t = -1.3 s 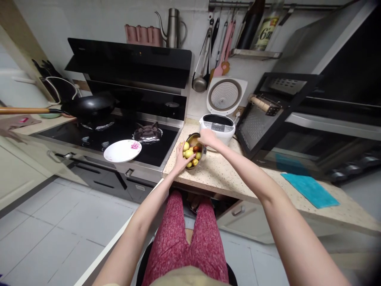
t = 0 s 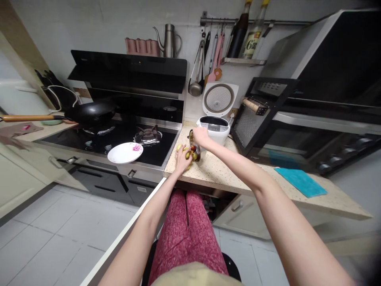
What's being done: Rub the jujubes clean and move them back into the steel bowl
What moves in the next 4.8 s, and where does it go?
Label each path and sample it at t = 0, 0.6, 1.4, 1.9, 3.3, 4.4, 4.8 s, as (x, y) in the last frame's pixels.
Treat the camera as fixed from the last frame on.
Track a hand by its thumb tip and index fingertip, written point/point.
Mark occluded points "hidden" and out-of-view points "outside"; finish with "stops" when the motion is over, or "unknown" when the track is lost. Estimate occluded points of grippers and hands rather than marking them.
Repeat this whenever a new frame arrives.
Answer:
steel bowl: (195, 145) (197, 142) (218, 172) (215, 171) (218, 172) (212, 182) (209, 183)
left hand: (191, 156)/(192, 148) (195, 160)/(196, 156) (187, 158)/(189, 147) (185, 160)/(185, 149) (182, 160)/(185, 155) (202, 200)/(207, 194) (201, 204)/(206, 198)
right hand: (196, 136)/(196, 135) (201, 143)/(201, 134) (232, 173)/(236, 177) (227, 166)/(228, 166) (193, 168)/(189, 163) (208, 190)/(203, 183) (207, 194)/(199, 185)

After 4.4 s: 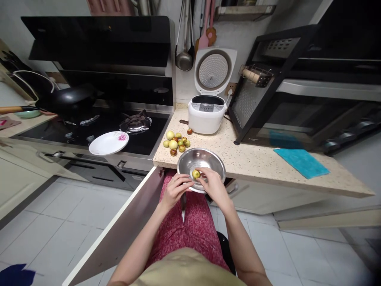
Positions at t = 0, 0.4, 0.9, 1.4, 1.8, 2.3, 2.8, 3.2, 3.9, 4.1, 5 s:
steel bowl: (201, 169) (197, 171) (199, 166) (199, 166) (199, 165) (200, 164) (200, 163) (200, 164) (199, 164) (200, 163) (200, 159)
yellow jujube with brown blush: (196, 174) (193, 178) (202, 166) stops
olive-yellow jujube: (188, 144) (188, 144) (188, 144) (186, 142) (190, 138) (198, 152) (200, 161) (198, 158) stops
small red jujube: (190, 132) (190, 132) (190, 132) (190, 132) (190, 132) (190, 132) (190, 132) (190, 132) hidden hidden (199, 151)
left hand: (190, 189)/(195, 183) (189, 193)/(194, 187) (190, 183)/(195, 176) (191, 183)/(193, 176) (190, 182)/(193, 174) (192, 182)/(195, 173) (193, 182)/(197, 176) (193, 182)/(197, 176) (194, 182)/(197, 176) (194, 181)/(197, 175) (194, 174)/(198, 169)
right hand: (198, 178)/(193, 171) (197, 181)/(189, 173) (195, 144)/(191, 143) (188, 145)/(185, 141) (191, 142)/(189, 138) (198, 157)/(191, 155) (197, 163)/(190, 160) (199, 137)/(194, 137) (192, 136)/(186, 135) (192, 135)/(185, 133) (201, 153)/(194, 153)

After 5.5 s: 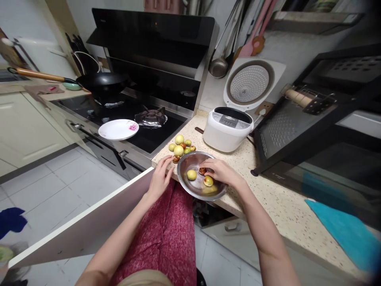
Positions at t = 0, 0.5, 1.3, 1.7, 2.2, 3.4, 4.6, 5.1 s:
red-brown jujube: (175, 159) (175, 159) (197, 165) (194, 167) (192, 170) stops
yellow jujube: (171, 147) (171, 147) (171, 147) (171, 147) (171, 147) (171, 146) (196, 180) (195, 180)
left hand: (173, 168)/(175, 158) (177, 162)/(178, 156) (195, 168)/(200, 165) (191, 167)/(196, 169) (190, 170)/(197, 169) (171, 150)/(173, 145) (195, 182)/(200, 180) (198, 181)/(201, 176)
right hand: (207, 172)/(198, 172) (203, 170)/(199, 168) (203, 168)/(199, 166) (203, 168)/(199, 166) (203, 168)/(199, 167) (216, 167)/(211, 164) (219, 167)/(212, 165) (219, 167)/(212, 165)

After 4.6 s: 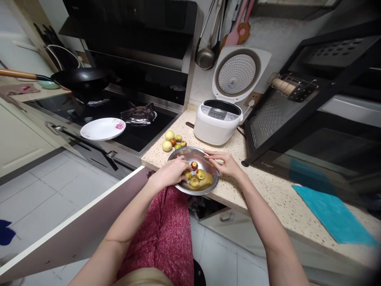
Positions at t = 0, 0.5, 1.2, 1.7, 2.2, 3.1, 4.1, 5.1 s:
small green jujube: (178, 146) (178, 146) (178, 146) (180, 145) (182, 145) (190, 170) (186, 171) (186, 171)
yellow-green jujube: hidden hidden hidden hidden hidden (175, 147) hidden (182, 164)
left hand: (186, 177)/(191, 175) (189, 176)/(192, 170) (170, 145)/(175, 140) (177, 148)/(183, 146) (181, 149)/(186, 143) (188, 165)/(194, 170) (175, 150)/(181, 147) (182, 168)/(186, 163)

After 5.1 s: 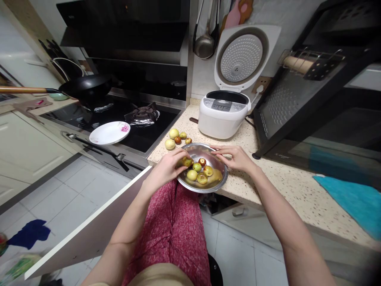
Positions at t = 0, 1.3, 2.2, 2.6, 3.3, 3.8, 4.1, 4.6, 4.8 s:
steel bowl: (202, 168) (201, 168) (186, 173) (188, 171) (190, 169) stops
yellow-green jujube: (188, 162) (174, 169) stops
red and yellow mottled jujube: (189, 141) (189, 141) (188, 141) (195, 141) (194, 163) stops
left hand: (188, 166)/(191, 160) (197, 193)/(204, 185) (179, 195)/(185, 188) (184, 195)/(189, 186) (185, 191)/(190, 185) (185, 192)/(190, 186) (171, 170)/(178, 163) (179, 140)/(180, 139) (178, 141)/(179, 141)
right hand: (218, 157)/(209, 155) (214, 149)/(207, 147) (189, 144)/(183, 142) (198, 145)/(191, 138) (193, 159)/(184, 158) (193, 158)/(185, 159) stops

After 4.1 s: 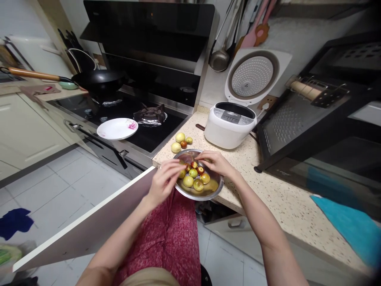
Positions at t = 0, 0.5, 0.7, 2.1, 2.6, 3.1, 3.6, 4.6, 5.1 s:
red-brown jujube: (183, 145) (185, 143) (185, 142) (199, 159) (201, 161) (199, 164) stops
olive-green jujube: (189, 141) (189, 141) (189, 141) (189, 141) (189, 141) (189, 141) (189, 141) (188, 140) (197, 138)
left hand: (178, 173)/(186, 167) (186, 144)/(186, 144) (184, 145)/(185, 145) (195, 163)/(196, 159) (188, 193)/(195, 183) (191, 195)/(198, 187) (190, 195)/(198, 187) (199, 205)/(199, 199) (199, 200)/(202, 193)
right hand: (199, 161)/(193, 161) (199, 161)/(194, 162) (199, 161)/(194, 162) (199, 164)/(196, 157) (202, 165)/(199, 160) (201, 167)/(196, 161) (200, 167)/(195, 164) (192, 144)/(188, 140) (197, 141)/(195, 136)

